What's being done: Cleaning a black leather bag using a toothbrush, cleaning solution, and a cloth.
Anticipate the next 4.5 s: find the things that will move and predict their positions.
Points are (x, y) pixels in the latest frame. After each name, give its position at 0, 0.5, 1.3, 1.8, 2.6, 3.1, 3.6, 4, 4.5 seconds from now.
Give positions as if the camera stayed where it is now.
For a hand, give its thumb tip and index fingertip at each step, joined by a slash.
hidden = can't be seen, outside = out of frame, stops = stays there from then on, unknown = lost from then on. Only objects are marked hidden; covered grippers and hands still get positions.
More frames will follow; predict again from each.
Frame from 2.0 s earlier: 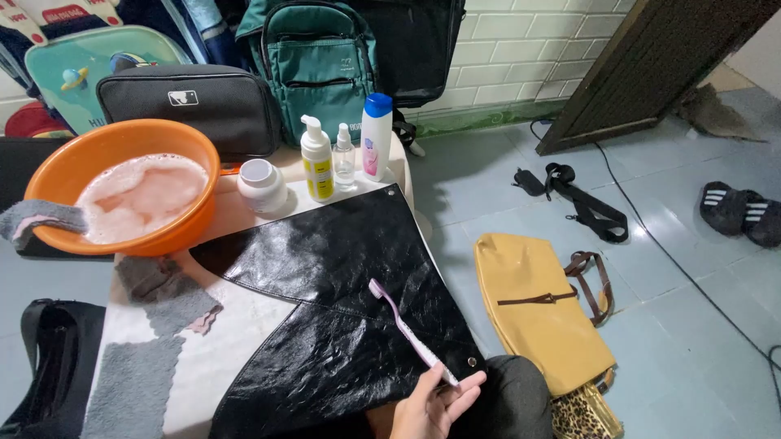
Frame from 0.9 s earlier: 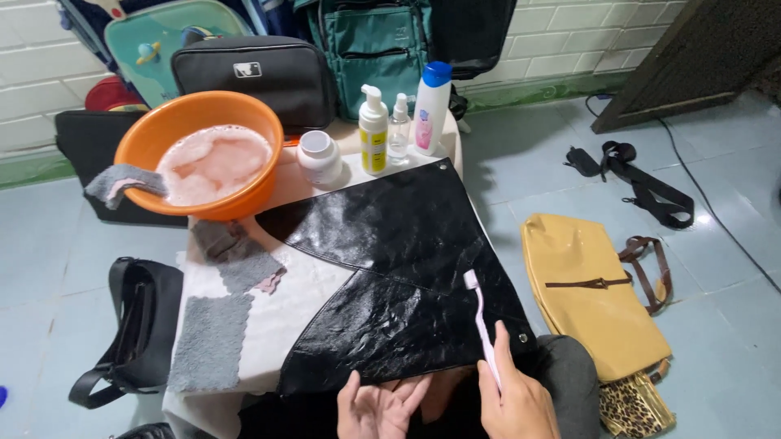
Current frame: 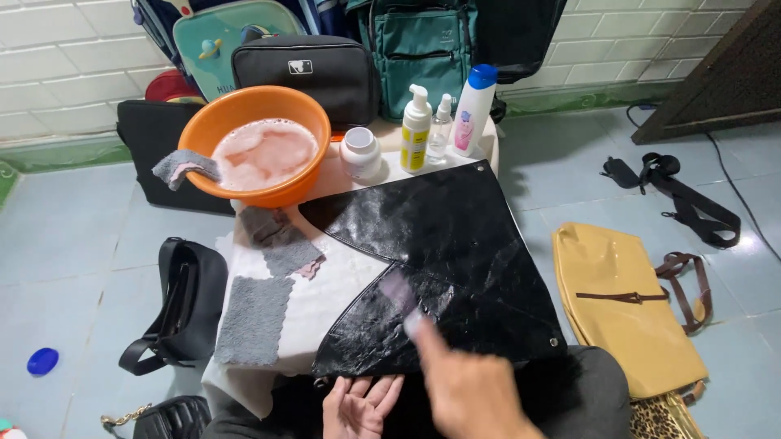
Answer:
pink toothbrush: (411, 316) (415, 323) (410, 367) (431, 370) (459, 374) (456, 366) (455, 400) (529, 383) (493, 388)
left hand: (341, 383)/(358, 355) (322, 396)/(338, 363) (318, 394)/(345, 374) (374, 364)/(410, 352) (419, 348)/(460, 344) (424, 346)/(456, 333) (451, 344)/(495, 336) (489, 346)/(523, 342) (506, 342)/(540, 336)
right hand: (435, 365)/(424, 314) (419, 379)/(409, 341) (463, 399)/(461, 355) unknown

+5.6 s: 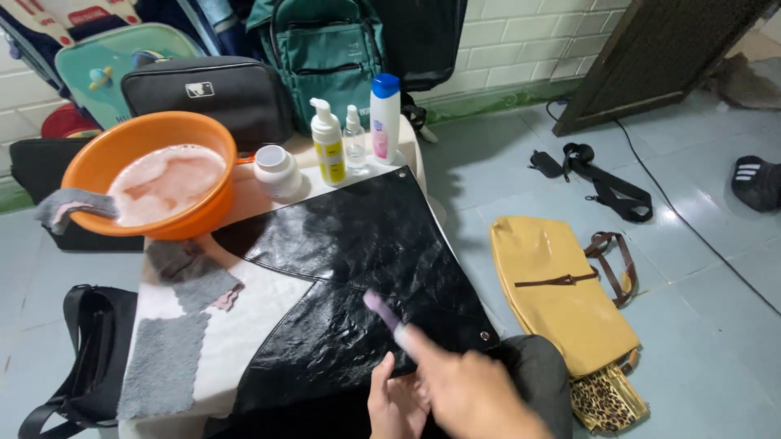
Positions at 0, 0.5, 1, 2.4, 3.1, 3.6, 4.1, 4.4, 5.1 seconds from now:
pink toothbrush: (395, 326) (361, 259) (319, 237) (247, 296) (231, 299) (227, 312) (215, 372) stops
glossy black leather bag: (364, 290) (359, 292) (382, 295) (359, 284) stops
grey cleaning cloth: (165, 365) (165, 365) (165, 365) (179, 349) (326, 301) (276, 227) (349, 267) (297, 233) (371, 233)
left hand: (387, 361)/(423, 355) (382, 373)/(417, 351) (380, 371)/(406, 354) (159, 353)/(134, 359) (236, 322)/(218, 304) (226, 328)/(210, 310) (252, 252)/(256, 234) (266, 257)/(260, 239) (264, 251)/(254, 233)
right hand: (435, 364)/(424, 327) (389, 278)/(378, 256) (334, 266)/(329, 248) (377, 399)/(365, 384) (338, 293)/(328, 293) (269, 251)/(248, 229) (363, 279)/(332, 269) (280, 270)/(275, 237) (357, 262)/(350, 228)

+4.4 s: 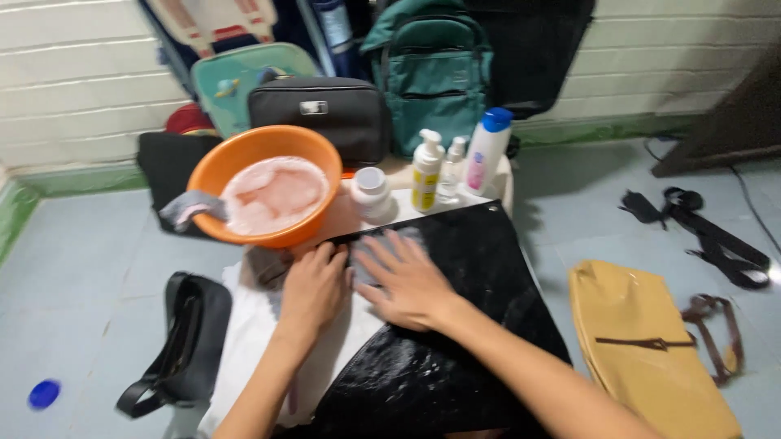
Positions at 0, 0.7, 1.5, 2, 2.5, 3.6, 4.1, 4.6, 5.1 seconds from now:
grey cleaning cloth: (386, 256) (464, 269) (372, 371) (470, 346) (433, 375) (531, 377) (462, 389) (644, 423) (396, 433)
left hand: (348, 271)/(343, 252) (347, 266)/(339, 246) (350, 266)/(343, 244) (351, 267)/(343, 244) (352, 265)/(342, 250) (350, 268)/(343, 242) (353, 267)/(345, 242) (354, 284)/(346, 258) outside/(368, 435)
right hand: (366, 292)/(363, 255) (447, 298)/(441, 259) (358, 406)/(346, 364) (428, 429)/(450, 332) (443, 394)/(420, 377) (513, 429)/(502, 368) (464, 417)/(454, 402) (643, 435)/(632, 409) (425, 421)/(399, 420)

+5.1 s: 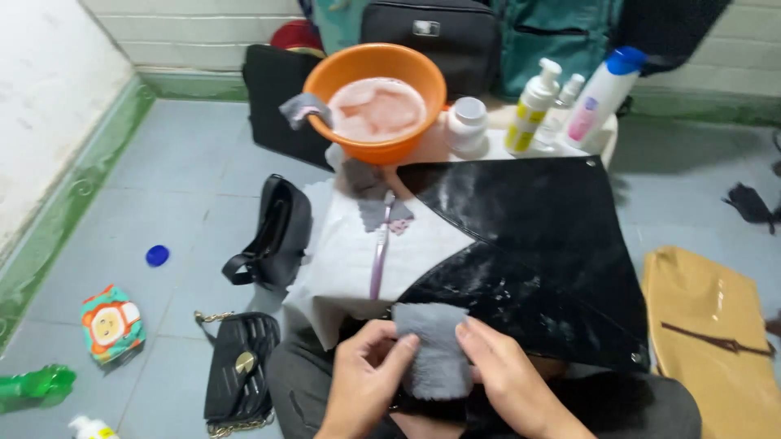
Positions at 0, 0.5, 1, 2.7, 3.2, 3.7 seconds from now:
glossy black leather bag: (525, 259) (491, 257) (545, 239) (496, 280) (501, 276) (486, 279)
grey cleaning cloth: (432, 350) (300, 274) (308, 270) stops
left hand: (410, 346)/(412, 339) (292, 268)/(284, 268) (332, 276)/(310, 234) (408, 203)/(387, 200) (407, 205)/(378, 175) (405, 221)/(399, 200)
right hand: (468, 333)/(441, 332) (497, 329)/(466, 291) (590, 269)/(550, 229) (493, 191)/(489, 172) unknown

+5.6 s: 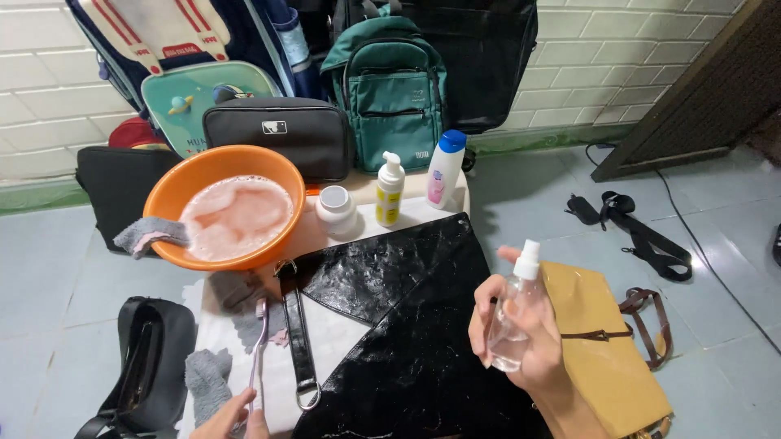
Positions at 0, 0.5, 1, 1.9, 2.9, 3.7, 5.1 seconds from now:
glossy black leather bag: (409, 335) (409, 335) (409, 335) (410, 330) (415, 332) (415, 263) (415, 263)
grey cleaning cloth: (209, 384) (209, 384) (209, 384) (209, 384) (209, 384) (213, 360) (247, 187)
small clear spray bottle: (514, 311) (464, 285) (424, 317) (496, 372) (456, 252) (412, 188) (420, 188)
right hand: (508, 305)/(502, 248) (455, 298)/(442, 254) (414, 320)/(388, 283) (492, 380)/(470, 340) (450, 259)/(441, 235) (412, 171)/(424, 150) (255, 177)/(264, 182)

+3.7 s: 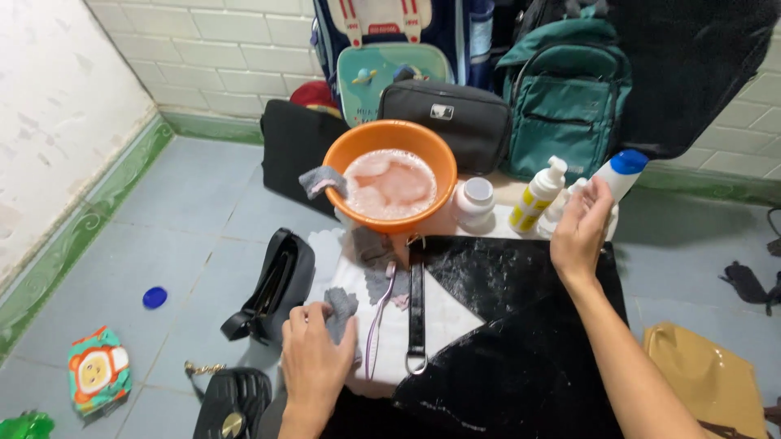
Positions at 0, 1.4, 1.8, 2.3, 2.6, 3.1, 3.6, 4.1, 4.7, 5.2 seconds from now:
grey cleaning cloth: (339, 315) (391, 170) (394, 175) (396, 168) (395, 164) (392, 185) (393, 183) (393, 141) (385, 145) (397, 154)
left hand: (352, 323)/(328, 313) (395, 180)/(383, 179) (390, 181)/(384, 177) (392, 179)/(398, 172) (398, 162)/(390, 165) (384, 184)/(384, 177) (377, 186)/(376, 176) (369, 115)/(362, 119) (397, 121)/(382, 104) (377, 157)/(376, 144)
right hand: (576, 197)/(594, 178) (405, 164)/(408, 170) (410, 177)/(408, 185) (411, 173)/(404, 178) (411, 150)/(411, 162) (407, 177)/(401, 181) (410, 191)/(406, 186) (416, 117)/(413, 118) (389, 162)/(395, 135) (394, 149)/(393, 129)

